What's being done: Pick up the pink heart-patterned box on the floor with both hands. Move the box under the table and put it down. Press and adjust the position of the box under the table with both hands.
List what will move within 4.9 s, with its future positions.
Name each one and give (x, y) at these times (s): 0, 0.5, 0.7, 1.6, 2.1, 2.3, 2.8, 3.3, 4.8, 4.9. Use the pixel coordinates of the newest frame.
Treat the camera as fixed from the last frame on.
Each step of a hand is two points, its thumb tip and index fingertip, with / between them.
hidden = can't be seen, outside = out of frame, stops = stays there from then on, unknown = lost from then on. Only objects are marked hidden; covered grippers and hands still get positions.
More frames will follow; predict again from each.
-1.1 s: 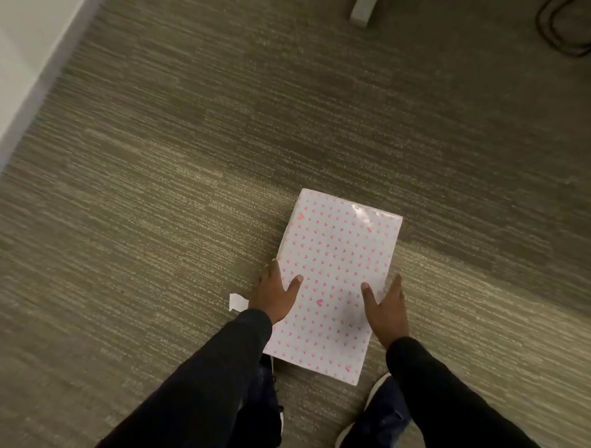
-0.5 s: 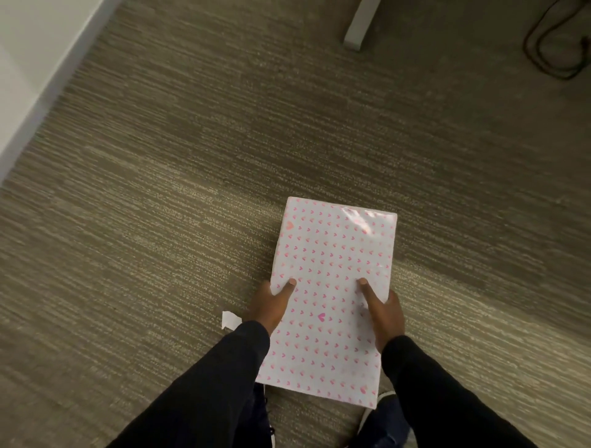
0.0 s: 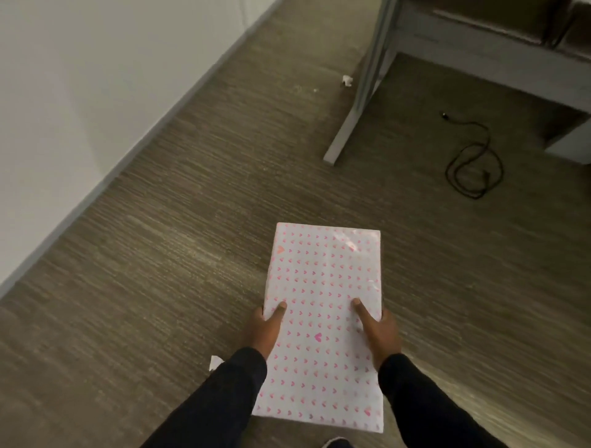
pink heart-patterned box: (323, 321) (353, 249) (351, 219) (361, 149) (370, 170) (377, 172) (382, 170) (389, 150) (391, 132) (391, 132)
left hand: (285, 302)/(279, 311) (310, 232)/(301, 249) (310, 203)/(302, 223) (337, 137)/(328, 160) (354, 162)/(346, 174) (361, 166)/(353, 174) (374, 211)/(375, 180) (384, 188)/(386, 162) stops
right hand: (358, 296)/(369, 302) (390, 216)/(399, 230) (385, 184)/(397, 203) (380, 121)/(390, 137) (384, 152)/(395, 163) (391, 157)/(400, 165) (387, 168)/(398, 154) (391, 148)/(399, 136) (414, 146)/(429, 145) (411, 150)/(420, 147)

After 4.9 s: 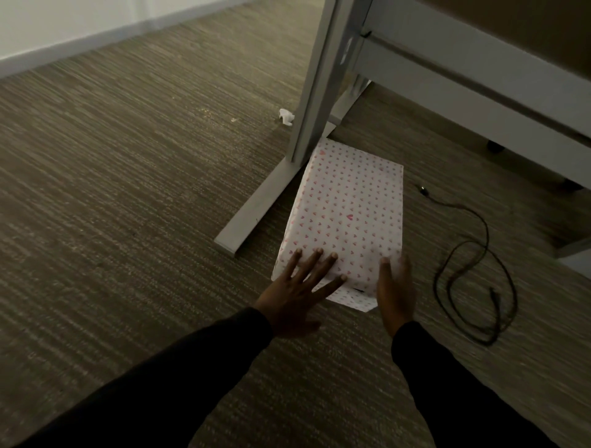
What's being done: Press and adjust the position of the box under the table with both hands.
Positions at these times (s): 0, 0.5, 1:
pink heart-patterned box: (347, 212) (332, 204) (328, 199)
left hand: (321, 324)/(341, 271) (279, 298)/(300, 241) (283, 297)/(299, 237)
right hand: (387, 256)/(402, 250) (347, 247)/(377, 246) (333, 244)/(369, 239)

